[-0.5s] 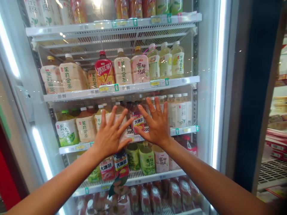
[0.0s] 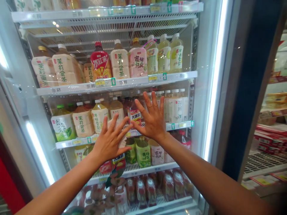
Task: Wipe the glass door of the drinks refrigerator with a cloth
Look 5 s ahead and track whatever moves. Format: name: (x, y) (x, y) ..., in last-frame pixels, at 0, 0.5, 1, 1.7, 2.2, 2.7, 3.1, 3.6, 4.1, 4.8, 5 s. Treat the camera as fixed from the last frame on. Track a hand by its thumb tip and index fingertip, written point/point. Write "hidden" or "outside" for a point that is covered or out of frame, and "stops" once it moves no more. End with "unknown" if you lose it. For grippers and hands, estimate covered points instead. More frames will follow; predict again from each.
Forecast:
small white cloth: (116, 135) (108, 149) (108, 159) (94, 117) (98, 114) (97, 113) (105, 123) (104, 123) (108, 121) (108, 117) (153, 98)
left hand: (130, 142)/(131, 117) (125, 152)/(124, 131) (123, 159)/(125, 142) (117, 126)/(113, 106) (120, 123)/(115, 103) (120, 124)/(118, 104) (124, 134)/(126, 116) (122, 136)/(122, 117) (118, 121)/(106, 103) (111, 116)/(108, 92) (111, 115)/(109, 93)
right hand: (132, 121)/(138, 100) (131, 124)/(137, 104) (131, 136)/(135, 119) stops

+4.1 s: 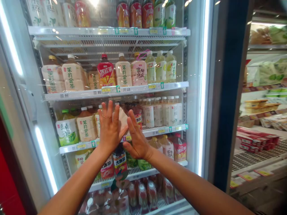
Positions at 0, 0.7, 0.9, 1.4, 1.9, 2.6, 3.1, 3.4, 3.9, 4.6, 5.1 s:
small white cloth: (119, 122) (117, 119) (156, 102) (184, 95) (145, 82) (104, 91) (104, 138) (117, 140) (153, 128) (159, 140) (154, 129)
left hand: (125, 123)/(119, 107) (122, 118)/(123, 98) (121, 118)/(123, 98) (121, 122)/(122, 103) (112, 120)/(110, 101) (86, 124)/(77, 106) (91, 131)/(83, 113) (104, 138)/(99, 122) (135, 136)/(135, 119) unknown
right hand: (125, 144)/(130, 120) (111, 147)/(107, 123) (142, 119)/(148, 97) (156, 109)/(173, 88) (132, 110)/(137, 79) (99, 127)/(90, 98) (110, 156)/(94, 134) (117, 156)/(110, 132) (139, 146)/(144, 123) (145, 150)/(151, 130) (139, 141)/(144, 119)

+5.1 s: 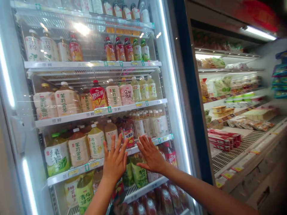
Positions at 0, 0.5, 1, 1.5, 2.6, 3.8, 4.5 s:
small white cloth: (145, 146) (120, 147) (99, 103) (100, 110) (154, 102) (116, 103) (123, 170)
left hand: (128, 153)/(128, 139) (92, 156)/(91, 140) (73, 159)/(67, 143) (82, 147)/(78, 131) (134, 113)/(138, 95) (109, 125)/(105, 108) (110, 166)/(107, 154)
right hand: (134, 159)/(136, 137) (120, 162)/(108, 144) (93, 139)/(86, 115) (99, 138)/(88, 117) (148, 114)/(151, 93) (111, 124)/(107, 99) (115, 190)/(112, 160)

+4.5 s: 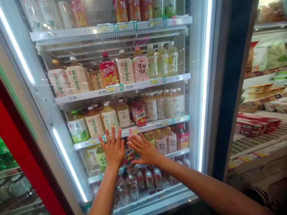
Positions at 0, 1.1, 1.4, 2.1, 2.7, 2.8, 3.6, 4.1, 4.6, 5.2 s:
small white cloth: (135, 143) (144, 127) (153, 115) (161, 147) (148, 118) (145, 106) (115, 80) (107, 92) (142, 108) (202, 48)
right hand: (128, 157)/(125, 134) (130, 145)/(135, 128) (136, 134)/(145, 117) (148, 148)/(156, 134) (133, 138)/(140, 120) (130, 133)/(136, 113) (112, 119)/(103, 94) (110, 122)/(97, 99) (146, 119)/(136, 100) (170, 77)/(184, 46)

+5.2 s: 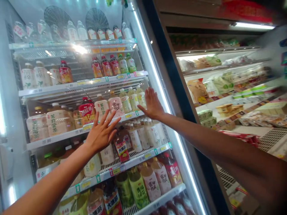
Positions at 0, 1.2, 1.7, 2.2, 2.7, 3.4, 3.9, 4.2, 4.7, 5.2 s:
small white cloth: (150, 99) (83, 147) (111, 114) (142, 107) (136, 163) (112, 159) (115, 170) (118, 155) (149, 149) (165, 140)
left hand: (116, 131)/(121, 118) (66, 145)/(61, 130) (98, 149)/(96, 132) (118, 143)/(118, 127) (110, 181)/(106, 166) (96, 190)/(90, 178) unknown
right hand: (135, 118)/(139, 97) (93, 162)/(77, 144) (111, 135)/(106, 114) (128, 128)/(133, 108) (123, 176)/(129, 152) (101, 182)/(106, 163) (101, 199)/(107, 174) (105, 183)/(109, 161) (138, 160)/(143, 145) (144, 149)/(152, 133)

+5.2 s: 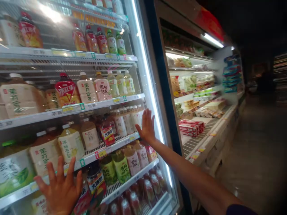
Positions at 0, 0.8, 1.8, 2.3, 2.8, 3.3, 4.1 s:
small white cloth: (147, 119) (82, 126) (35, 100) (77, 135) (96, 166) (99, 176) (74, 145)
left hand: (78, 173)/(71, 160) (78, 173)/(70, 162) (77, 175)/(71, 162) (77, 175)/(70, 162) (77, 174)/(70, 162) (77, 175)/(71, 162) (93, 156)/(88, 137)
right hand: (127, 130)/(136, 115) (89, 150)/(73, 134) (34, 143)/(15, 118) (81, 161)/(66, 138) (105, 178)/(90, 171) (109, 185)/(93, 183) (114, 140)/(105, 125)

